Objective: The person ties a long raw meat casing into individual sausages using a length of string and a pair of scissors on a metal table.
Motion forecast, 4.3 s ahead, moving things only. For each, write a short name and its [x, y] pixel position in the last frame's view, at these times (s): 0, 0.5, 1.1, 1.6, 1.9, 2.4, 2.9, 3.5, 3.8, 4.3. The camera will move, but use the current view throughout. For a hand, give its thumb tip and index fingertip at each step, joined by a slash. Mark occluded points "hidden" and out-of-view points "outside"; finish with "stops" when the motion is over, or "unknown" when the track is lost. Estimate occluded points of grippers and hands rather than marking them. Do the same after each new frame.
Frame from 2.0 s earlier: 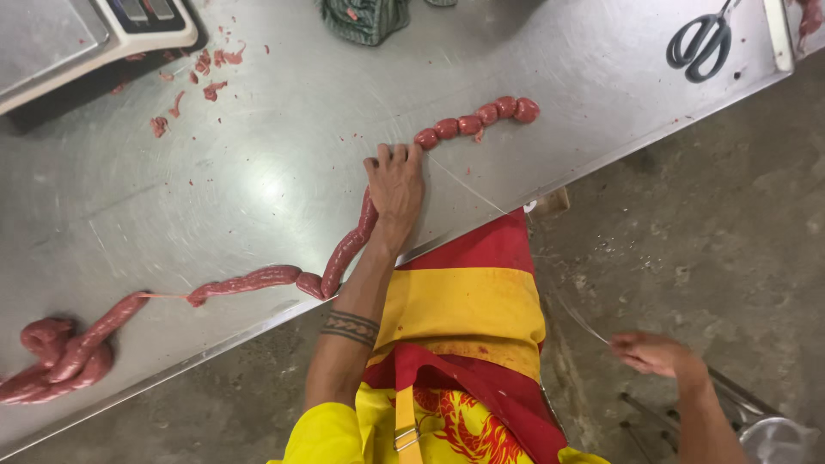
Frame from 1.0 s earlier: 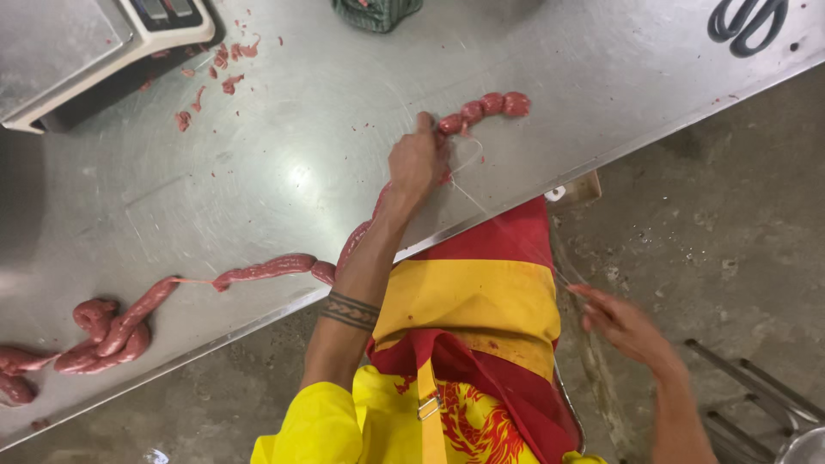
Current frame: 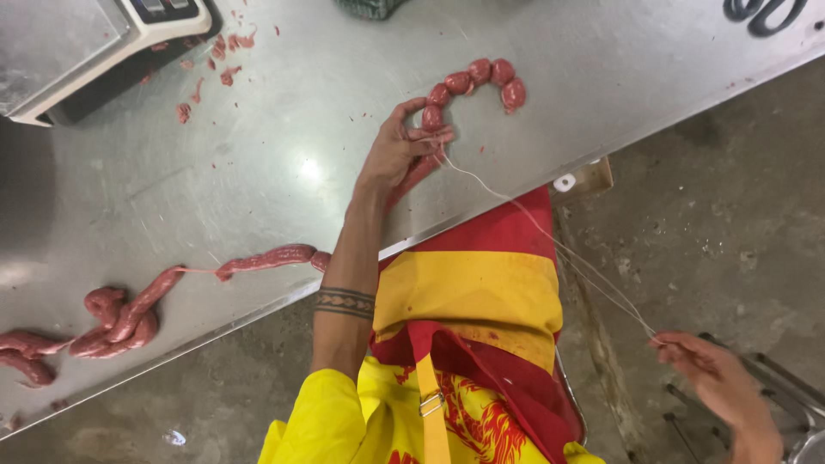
long raw sausage casing: [317, 259] [325, 261] [339, 259] [332, 264] [298, 251] [282, 222] [291, 262] [291, 274] [326, 243] [309, 258]
chain of tied sausage links: [468, 77] [483, 93] [478, 108] [473, 100] [490, 92] [485, 80] [539, 41] [543, 42] stops
thin white string: [541, 232] [545, 206] [490, 185] [544, 253] [570, 230] [459, 145] [459, 145] [459, 145] [517, 107] [596, 166]
left hand: [430, 146]/[418, 102] [450, 139]/[438, 121] [457, 157]/[427, 143] [434, 116]/[435, 120] [382, 248]/[368, 206] [264, 230]/[257, 229] [334, 207]/[314, 191] [355, 224]/[343, 215] [442, 134]/[461, 111] [461, 100]/[476, 83]
right hand: [678, 364]/[658, 339] [730, 316]/[764, 296] [469, 269]/[462, 214] [650, 362]/[654, 337] [747, 318]/[751, 307] [526, 73]/[524, 43] [479, 86]/[483, 59] [489, 112]/[508, 82] [564, 151]/[579, 136] outside

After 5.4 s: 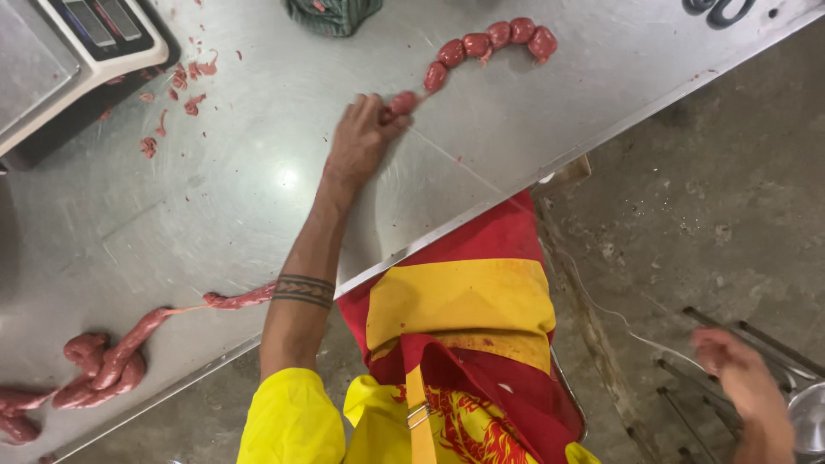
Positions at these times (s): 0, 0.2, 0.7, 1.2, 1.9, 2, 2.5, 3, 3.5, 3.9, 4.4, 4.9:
long raw sausage casing: [258, 295] [248, 288] [271, 299] [271, 295] [282, 285] [282, 285] [256, 298] [285, 287] [273, 296] [281, 304] [281, 295] [266, 294]
chain of tied sausage links: [485, 43] [481, 50] [461, 65] [459, 64] [452, 64] [446, 67] [435, 74] [432, 80] [434, 86] [423, 114] [405, 118] [411, 115]
thin white string: [561, 251] [501, 174] [461, 60] [534, 212] [426, 213] [447, 220] [478, 211] [459, 186] [598, 247] [492, 135] [445, 243] [457, 216]
left hand: [399, 129]/[409, 120] [387, 137]/[407, 119] [373, 140]/[398, 118] [381, 127]/[393, 116] [357, 133]/[347, 117] [357, 133]/[348, 119] [365, 171]/[375, 151] [344, 167]/[324, 143] [369, 187]/[380, 175] [345, 204]/[316, 164] [323, 184]/[310, 175] [338, 202]/[350, 187]
right hand: [684, 369]/[680, 340] [718, 286]/[735, 265] [577, 84]/[618, 40] [743, 333]/[738, 327] [461, 255]/[465, 218] [507, 274]/[504, 248] [721, 265]/[730, 246] [370, 208]/[357, 166] [687, 394]/[680, 363] [617, 87]/[635, 64] [539, 294]/[527, 265] [720, 288]/[743, 265]

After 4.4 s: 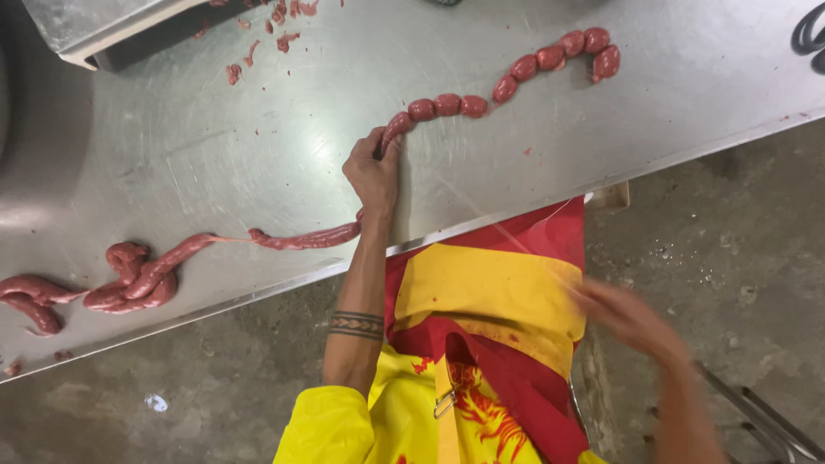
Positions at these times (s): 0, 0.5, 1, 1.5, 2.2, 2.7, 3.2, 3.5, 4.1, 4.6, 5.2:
long raw sausage casing: [329, 237] [319, 230] [321, 236] [325, 233] [311, 234] [289, 230] [307, 224] [300, 228] [295, 231] [309, 228] [294, 208]
chain of tied sausage links: [505, 89] [512, 86] [491, 94] [485, 98] [504, 94] [519, 63] [512, 79] [495, 85] [500, 87] [510, 91] [511, 77]
thin white string: [496, 229] [504, 210] [540, 233] [576, 256] [614, 170] [575, 238] [542, 78] [499, 185] [581, 317] [532, 256] [528, 230]
left hand: [397, 140]/[387, 128] [408, 161]/[425, 148] [392, 178]/[358, 150] [394, 173]/[399, 155] [375, 155]/[363, 153] [396, 134]/[403, 126] [386, 150]/[346, 104] [366, 146]/[354, 138] [392, 177]/[405, 164] [391, 174]/[400, 159] [370, 116]/[366, 126]
right hand: [579, 302]/[572, 272] [763, 344]/[793, 327] [449, 134]/[443, 117] [759, 363]/[752, 353] [587, 54]/[617, 20] [766, 353]/[755, 347] [581, 94]/[591, 68] [383, 242]/[380, 183] [731, 421]/[715, 410] [736, 303]/[744, 280] [676, 245]/[693, 222]

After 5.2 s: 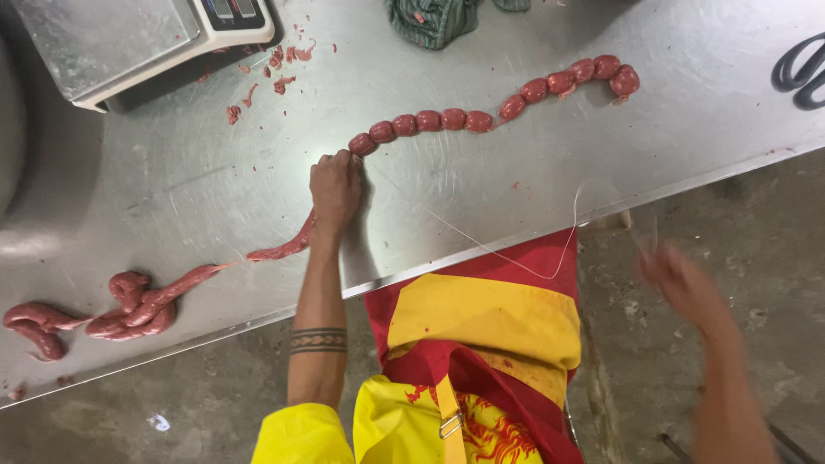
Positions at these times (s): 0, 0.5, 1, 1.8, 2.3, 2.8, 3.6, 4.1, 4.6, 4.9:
long raw sausage casing: [284, 249] [281, 262] [293, 245] [277, 259] [292, 244] [308, 265] [274, 256] [254, 268] [283, 265] [292, 264]
chain of tied sausage links: [487, 121] [478, 127] [478, 116] [465, 135] [489, 132] [509, 173] [475, 135] [450, 155] [475, 162] [477, 152]
thin white string: [516, 262] [576, 163] [490, 189] [555, 173] [506, 214] [507, 284] [530, 275] [555, 263] [495, 258] [510, 255]
dark-handled scissors: [802, 71] [802, 71] [802, 71] [802, 71] [802, 71] [802, 71] [802, 71] [802, 71] [591, 198] [439, 289]
left hand: [356, 160]/[353, 169] [364, 192]/[363, 194] [359, 189]/[357, 189] [340, 202]/[344, 191] [368, 193]/[365, 170] [422, 254]/[425, 223] [398, 189]/[394, 176] [379, 218]/[374, 192] [368, 243]/[366, 241] [361, 254]/[363, 256]
right hand: [660, 275]/[675, 251] [720, 147]/[740, 127] [500, 303]/[488, 277] [670, 122]/[703, 89] [518, 328]/[507, 304] [604, 323]/[593, 321] [632, 337]/[616, 327] [739, 228]/[744, 241] unknown

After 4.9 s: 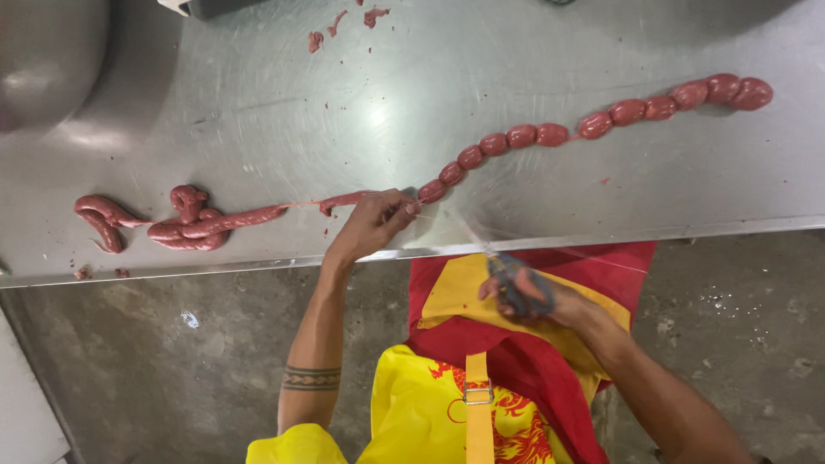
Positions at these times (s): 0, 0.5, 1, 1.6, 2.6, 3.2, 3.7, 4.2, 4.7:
long raw sausage casing: [329, 202] [290, 194] [283, 196] [283, 199] [283, 199] [285, 215] [403, 160] [386, 133] [384, 147]
chain of tied sausage links: [567, 133] [580, 126] [584, 123] [584, 123] hidden hidden hidden hidden hidden
thin white string: [567, 253] [558, 243] [545, 244] [545, 244] [545, 244] [545, 244] [613, 238] [715, 191] hidden
dark-handled scissors: [505, 273] [434, 214] outside [503, 253] hidden hidden hidden outside outside
left hand: [414, 212]/[414, 214] [407, 209]/[403, 210] [438, 187]/[414, 160] [407, 151]/[407, 148] unknown
right hand: [531, 270]/[493, 293] [497, 219]/[468, 228] outside [519, 263]/[505, 265] unknown

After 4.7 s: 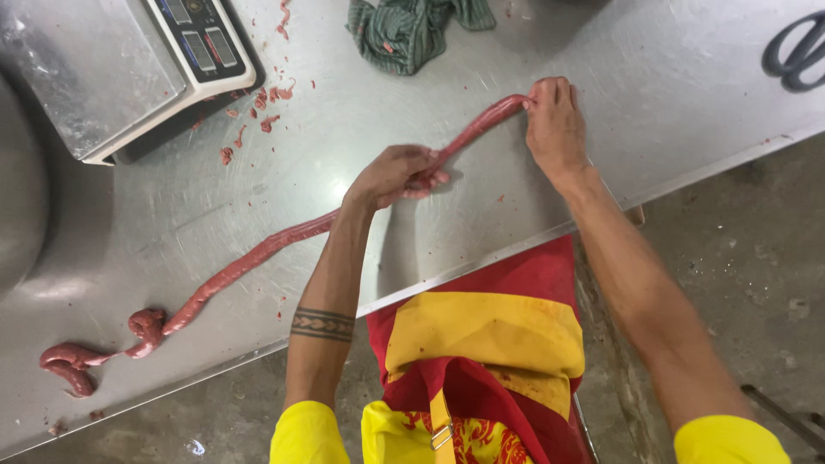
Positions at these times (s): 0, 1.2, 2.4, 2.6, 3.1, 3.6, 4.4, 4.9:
long raw sausage casing: [297, 233] [304, 230] [301, 225] [308, 215] [308, 217] [301, 219] [299, 221] [309, 224]
thin white string: hidden hidden [531, 203] [541, 197] [519, 229] [527, 212] [464, 249] [529, 221]
right hand: [525, 102]/[534, 93] [555, 167]/[564, 128] [569, 244]/[560, 244] [607, 215]/[602, 208] [597, 270]/[573, 251] [623, 242]/[608, 231] [466, 254]/[455, 243] [597, 240]/[582, 231]

